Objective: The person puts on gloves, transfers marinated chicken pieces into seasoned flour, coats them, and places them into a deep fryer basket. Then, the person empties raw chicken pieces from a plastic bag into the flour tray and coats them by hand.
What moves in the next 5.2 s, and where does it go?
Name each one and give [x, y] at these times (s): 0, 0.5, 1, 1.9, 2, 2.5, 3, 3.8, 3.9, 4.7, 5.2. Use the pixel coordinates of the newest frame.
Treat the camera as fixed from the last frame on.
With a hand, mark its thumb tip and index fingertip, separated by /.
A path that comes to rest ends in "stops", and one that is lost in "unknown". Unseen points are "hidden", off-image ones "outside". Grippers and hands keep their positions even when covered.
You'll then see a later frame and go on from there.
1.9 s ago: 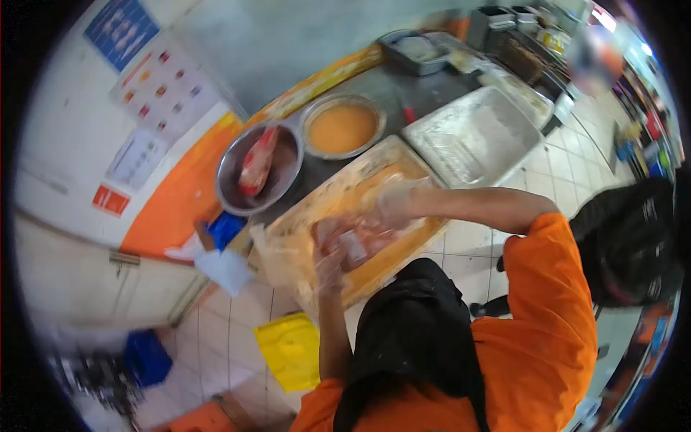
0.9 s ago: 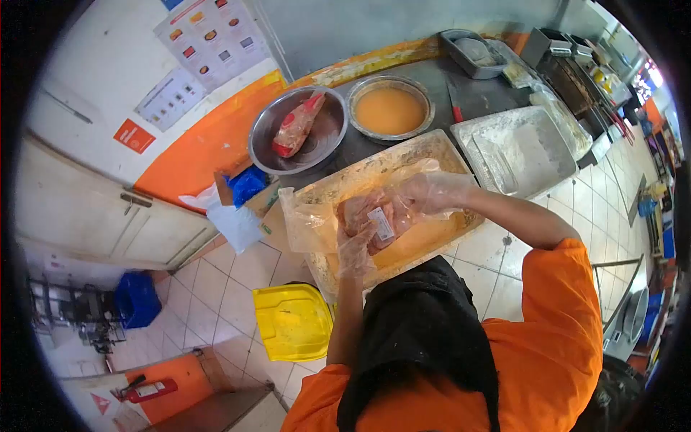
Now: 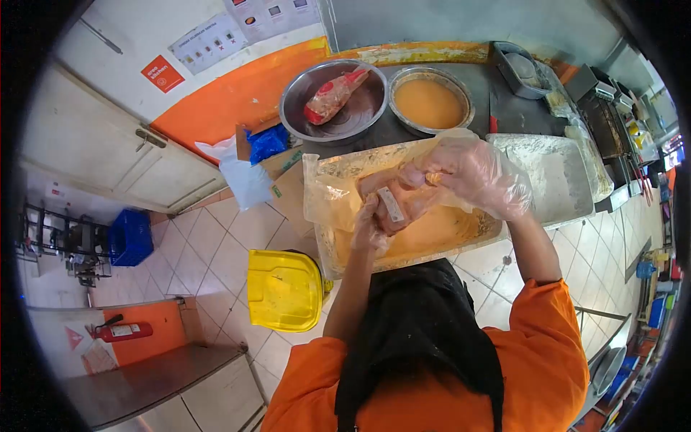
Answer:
clear plastic bag of raw chicken with white label: [397, 194] [378, 202] [390, 174] [400, 192] [402, 194] [385, 185] [395, 188] [403, 189] [404, 188] [399, 149] [344, 87]
chicken piece: [419, 175] [473, 157] [424, 211] stops
chicken piece: hidden hidden hidden hidden hidden [478, 143] [444, 220] stops
chicken piece: hidden hidden hidden hidden hidden hidden hidden [423, 170] [410, 171] [415, 192] [418, 201]
left hand: [366, 197]/[383, 189] [338, 210]/[347, 202] [349, 211]/[367, 198] [390, 203]/[368, 175] [388, 200]/[371, 176] [325, 194]/[348, 179] [341, 196]/[361, 184] [363, 192]/[374, 188] [359, 191]/[377, 192] [363, 180]/[383, 170] [374, 213]/[370, 195]
right hand: [439, 179]/[434, 168] [486, 157]/[484, 152] [486, 124]/[480, 117] [422, 189]/[410, 188] [419, 192]/[413, 193] [481, 135]/[476, 133] [431, 162]/[430, 156] [411, 174]/[407, 171] [420, 164]/[413, 160] [398, 147]/[397, 138] [408, 86]/[407, 83]

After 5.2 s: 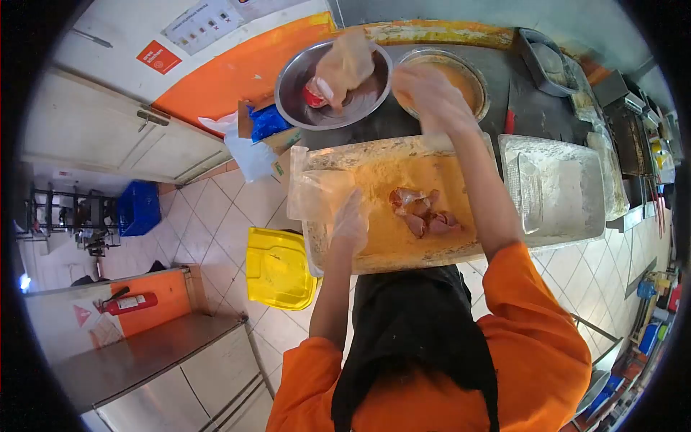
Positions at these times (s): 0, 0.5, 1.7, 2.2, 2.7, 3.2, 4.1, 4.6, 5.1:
clear plastic bag of raw chicken with white label: [341, 71] [362, 89] stops
left hand: [365, 212]/[362, 192] [402, 189]/[394, 183] [395, 197]/[393, 186] [379, 187]/[382, 190] [395, 208]/[391, 198] [378, 201]/[379, 194] [392, 238]/[401, 234] [377, 236]/[384, 224] [380, 221]/[378, 204]
right hand: [402, 84]/[404, 77] [413, 193]/[411, 184] [419, 202]/[420, 202] [416, 188]/[409, 184] [424, 205]/[417, 198] [411, 187]/[412, 190] [406, 220]/[411, 223] [424, 226]/[420, 220] [406, 197]/[412, 190]

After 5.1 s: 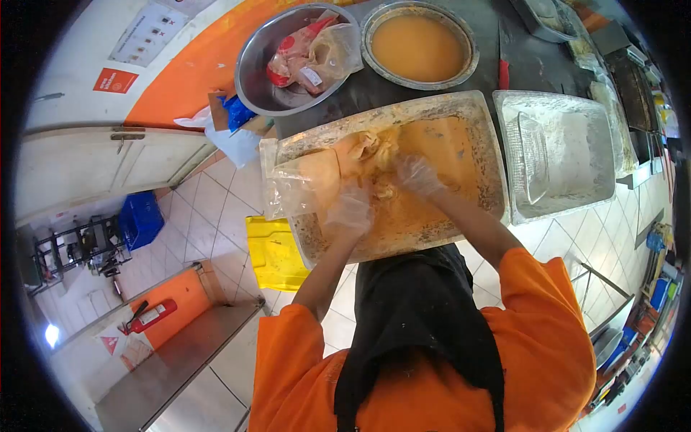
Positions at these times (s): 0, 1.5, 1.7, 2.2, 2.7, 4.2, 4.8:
left hand: [370, 202]/[365, 183] [394, 224]/[391, 211] [377, 208]/[373, 200] [380, 191]/[376, 183] [377, 219]/[378, 216] [398, 211]/[394, 205] [391, 193]/[390, 186]
right hand: [395, 172]/[401, 162] [410, 220]/[411, 207] [417, 204]/[414, 189] [410, 187]/[406, 172] [421, 211]/[413, 208] [410, 213]/[411, 203] [407, 204]/[412, 197]

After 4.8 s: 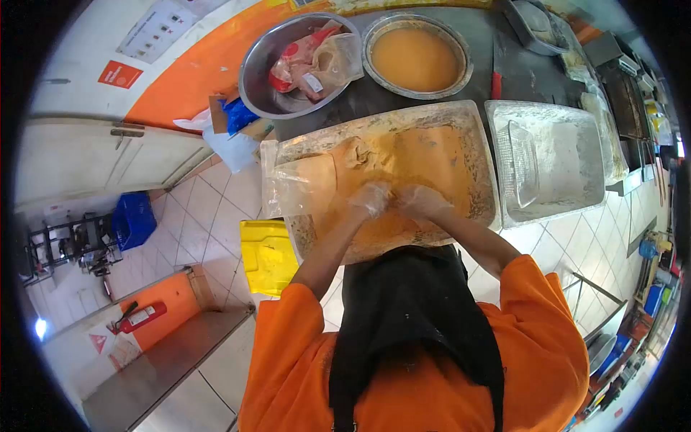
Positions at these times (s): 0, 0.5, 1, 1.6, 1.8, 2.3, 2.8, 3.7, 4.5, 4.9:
left hand: [386, 198]/[384, 191] [386, 236]/[382, 225] [385, 207]/[387, 204] [395, 191]/[383, 185] [393, 188]/[382, 179] [356, 203]/[352, 187] [357, 191]/[350, 180] [341, 213]/[340, 199] [390, 215]/[383, 200] [377, 233]/[378, 212]
right hand: [400, 208]/[406, 202] [394, 232]/[395, 223] [396, 187]/[402, 173] [414, 188]/[410, 178] [402, 196]/[399, 191] [414, 186]/[411, 179] [432, 65]/[428, 54] [350, 171]/[347, 167] [394, 215]/[387, 206] [412, 224]/[411, 216]

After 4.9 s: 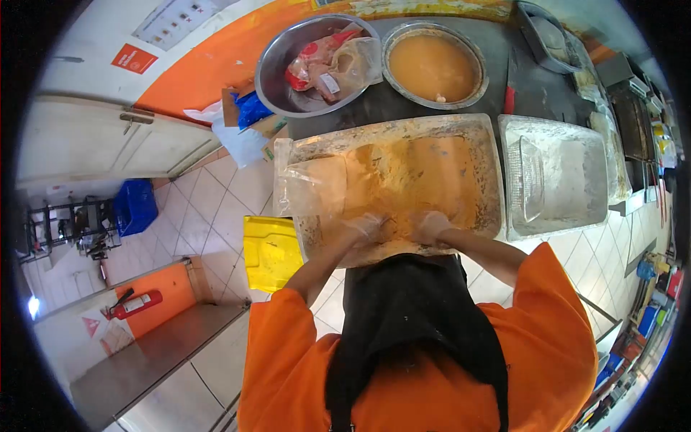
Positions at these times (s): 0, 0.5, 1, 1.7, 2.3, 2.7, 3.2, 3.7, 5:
left hand: [383, 238]/[386, 217] [371, 216]/[369, 204] [386, 227]/[381, 215] [381, 230]/[378, 223] [386, 217]/[384, 200] [387, 232]/[388, 220] [390, 230]/[384, 220] [377, 245]/[378, 235] [378, 233]/[374, 218]
right hand: [419, 232]/[418, 224] [448, 215]/[450, 208] [417, 220]/[416, 208] [410, 225]/[409, 216] [404, 212]/[404, 202] [402, 232]/[397, 221] [405, 231]/[400, 219] [400, 244]/[404, 227] [407, 231]/[407, 226]

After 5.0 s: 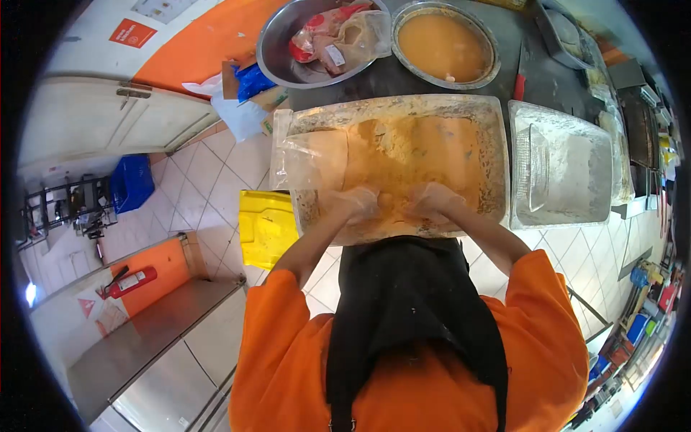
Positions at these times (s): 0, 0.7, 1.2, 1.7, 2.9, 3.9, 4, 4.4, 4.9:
left hand: [378, 211]/[374, 196] [391, 210]/[386, 200] [386, 177]/[380, 172] [377, 184]/[368, 163] [367, 200]/[355, 190] [367, 220]/[367, 219] [377, 219]/[375, 219] [364, 216]/[365, 216] [361, 211]/[366, 207]
right hand: [408, 211]/[408, 206] [399, 210]/[404, 197] [415, 169]/[414, 161] [415, 178]/[407, 165] [435, 41]/[437, 32] [425, 211]/[423, 196] [422, 214]/[423, 199] [396, 199]/[397, 182] [379, 220]/[378, 201]

